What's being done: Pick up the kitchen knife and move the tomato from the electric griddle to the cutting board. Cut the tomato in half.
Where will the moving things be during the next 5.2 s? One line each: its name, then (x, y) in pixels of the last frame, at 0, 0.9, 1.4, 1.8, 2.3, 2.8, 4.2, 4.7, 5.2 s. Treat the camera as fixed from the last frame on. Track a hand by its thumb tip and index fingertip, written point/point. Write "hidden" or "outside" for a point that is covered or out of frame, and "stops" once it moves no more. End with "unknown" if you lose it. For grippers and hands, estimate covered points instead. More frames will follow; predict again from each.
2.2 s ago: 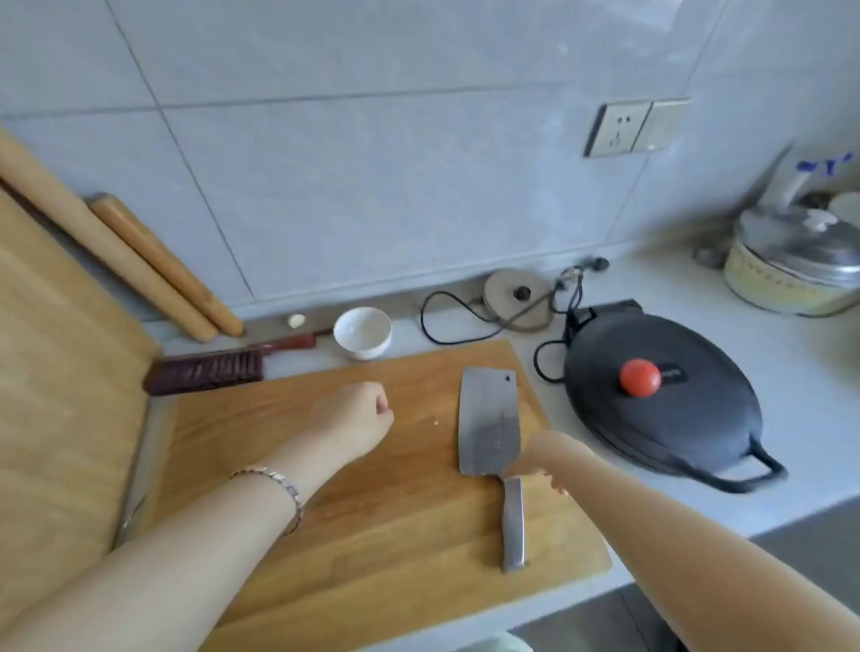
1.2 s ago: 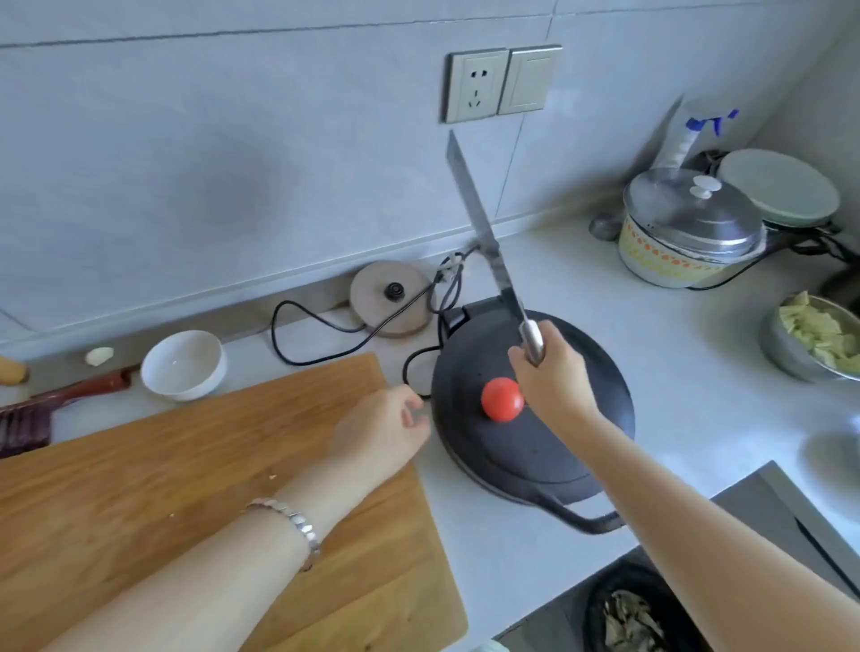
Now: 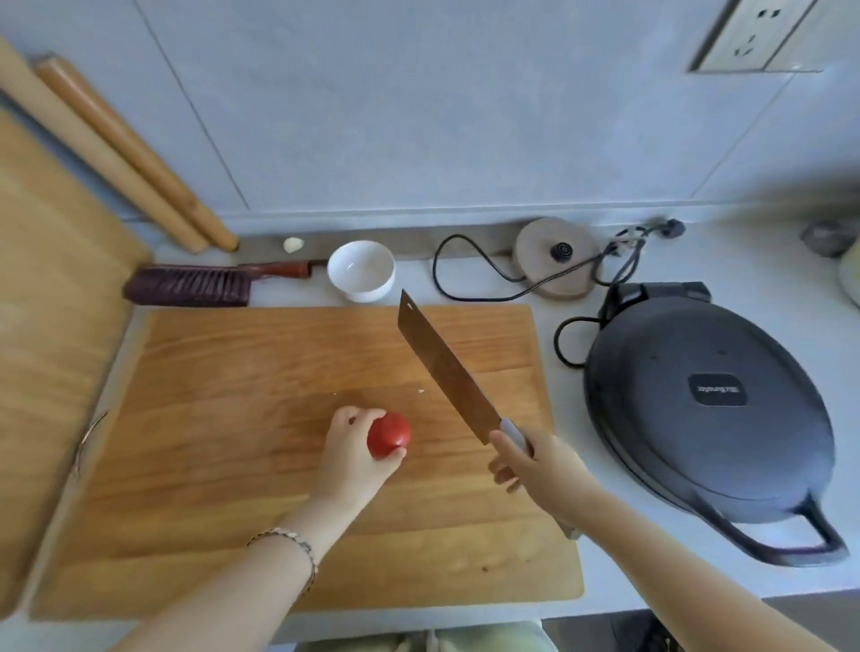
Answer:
steel cleaver: (469, 399) (412, 422) (421, 427) (395, 408) (416, 399) (411, 417) (403, 401) (404, 419) (399, 416)
right hand: (489, 429)/(487, 453) (440, 443)/(468, 493) (448, 445)/(474, 499) (422, 436)/(443, 481) (446, 420)/(464, 469) (439, 434)/(462, 486) (432, 421)/(454, 472) (431, 441)/(454, 492) (424, 437)/(449, 485)

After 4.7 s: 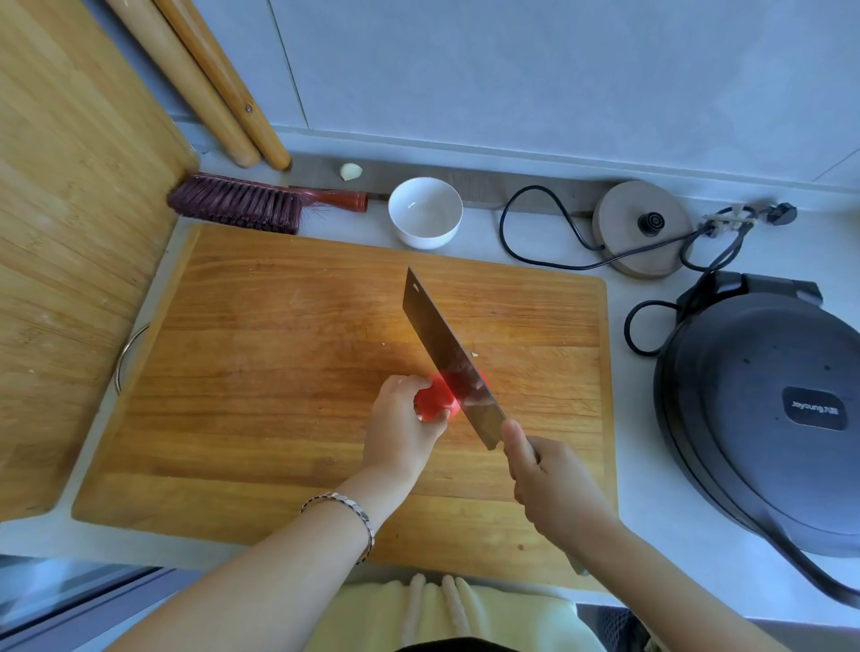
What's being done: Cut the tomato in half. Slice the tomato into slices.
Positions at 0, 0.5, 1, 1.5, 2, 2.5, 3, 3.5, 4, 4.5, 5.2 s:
steel cleaver: (469, 389) (464, 384) (451, 372) (469, 370) (465, 391) (453, 379) (447, 372) (494, 350) (511, 357) (460, 389) (421, 397)
red tomato: (435, 399) (436, 399) (436, 397) (433, 397) (433, 400) (432, 398) (432, 396) (431, 399) (415, 386) (385, 382) (374, 395)
left hand: (446, 409)/(438, 382) (448, 407)/(439, 387) (449, 407)/(438, 382) (443, 408)/(429, 377) (444, 409)/(434, 387) (447, 407)/(435, 388) (444, 406)/(434, 392) (438, 407)/(436, 370) (436, 383)/(408, 366) (412, 383)/(385, 357) (390, 407)/(376, 373)
right hand: (498, 418)/(516, 475) (490, 411)/(511, 467) (474, 409)/(491, 457) (502, 396)/(516, 459) (494, 419)/(510, 477) (478, 408)/(493, 465) (468, 406)/(487, 458) (527, 372)/(527, 433) (541, 381)/(546, 443) (489, 409)/(498, 466) (449, 421)/(463, 474)

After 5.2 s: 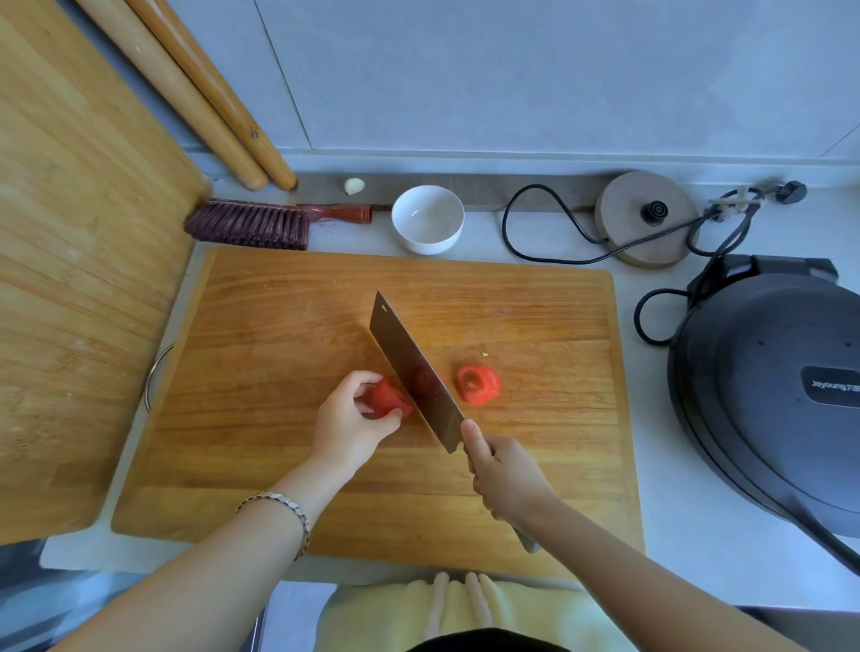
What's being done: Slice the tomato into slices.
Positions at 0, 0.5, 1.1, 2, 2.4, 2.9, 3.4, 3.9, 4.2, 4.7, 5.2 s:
steel cleaver: (433, 398) (502, 380) (466, 376) (474, 397) (465, 393) (471, 372) (478, 368) (473, 384) (475, 386) (478, 394) (488, 413)
red tomato: (388, 399) (431, 394) (438, 393) (440, 394) (438, 392) (441, 391) (449, 393) stops
left hand: (404, 410)/(389, 378) (448, 407)/(432, 373) (446, 404)/(432, 377) (454, 403)/(444, 388) (452, 402)/(441, 386) (449, 400)/(436, 380) (454, 403)/(442, 385) (460, 402)/(448, 386) (464, 405)/(452, 390) stops
right hand: (462, 420)/(479, 471) (530, 405)/(538, 462) (493, 400)/(512, 456) (500, 422)/(525, 480) (489, 415)/(502, 473) (496, 400)/(485, 430) (506, 397)/(517, 440) (499, 410)/(511, 454) (498, 408)/(513, 456) (500, 411)/(517, 461) (508, 433)/(521, 487)

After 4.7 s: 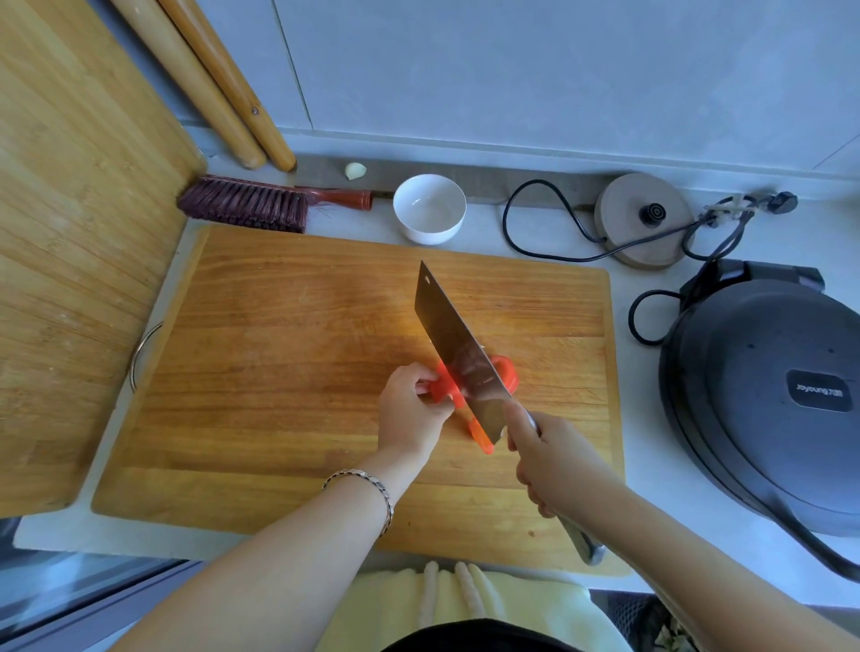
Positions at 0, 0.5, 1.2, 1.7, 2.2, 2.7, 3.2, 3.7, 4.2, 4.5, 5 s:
steel cleaver: (478, 383) (487, 403) (462, 378) (481, 366) (466, 375) (493, 358) (483, 364) (482, 384) (486, 401) (478, 383) (481, 399)
right hand: (500, 401)/(514, 451) (507, 424)/(517, 477) (477, 418)/(485, 461) (503, 390)/(501, 433) (484, 417)/(495, 459) (510, 380)/(505, 422) (510, 395)/(517, 443) (505, 414)/(516, 460) (509, 425)/(518, 475) (497, 402)/(493, 449) (501, 419)/(501, 466)

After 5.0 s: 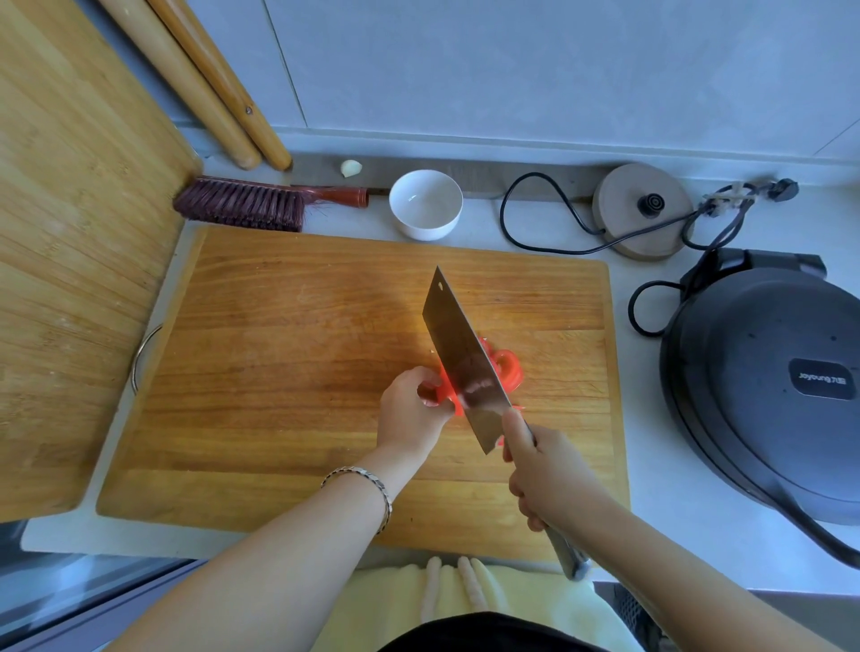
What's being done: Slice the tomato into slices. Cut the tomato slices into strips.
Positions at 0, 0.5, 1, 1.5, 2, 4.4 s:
steel cleaver: (480, 394) (486, 412) (451, 372) (454, 375) (501, 367) (598, 352)
red tomato: (447, 389) (449, 387) (441, 390) (439, 386) (433, 386) (470, 375)
left hand: (456, 398)/(451, 389) (453, 396)/(451, 387) (442, 393)/(443, 388) (437, 391)/(438, 388) (433, 399)/(430, 377) (465, 400)/(488, 364)
right hand: (500, 413)/(501, 461) (506, 433)/(508, 482) (465, 403)/(476, 447) (472, 409)/(479, 449) (528, 395)/(524, 440) (617, 379)/(610, 423)

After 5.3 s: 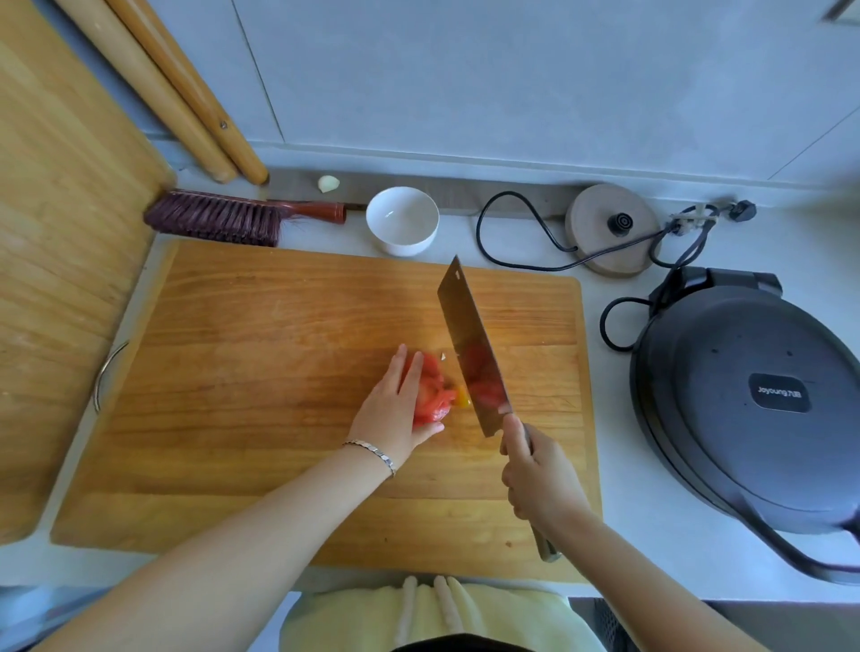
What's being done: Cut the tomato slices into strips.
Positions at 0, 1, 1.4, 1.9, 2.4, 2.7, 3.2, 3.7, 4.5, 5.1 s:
steel cleaver: (484, 380) (445, 363) (460, 394) (453, 416) (441, 393) (454, 373) (442, 398) (433, 393) (459, 385) (447, 424)
left hand: (446, 417)/(420, 345) (438, 403)/(423, 354) (432, 408)/(422, 362) (426, 404)/(419, 364) (424, 404)/(419, 365) (428, 410)/(413, 359) (418, 405)/(408, 381) (415, 410)/(409, 400) (413, 413)/(405, 382) (412, 407)/(405, 387)
right hand: (502, 415)/(504, 455) (459, 390)/(454, 431) (482, 416)/(486, 465) (474, 434)/(475, 484) (457, 425)/(468, 470) (470, 393)/(462, 436) (459, 424)/(465, 469) (448, 424)/(458, 471) (477, 416)/(478, 464) (466, 453)/(471, 494)

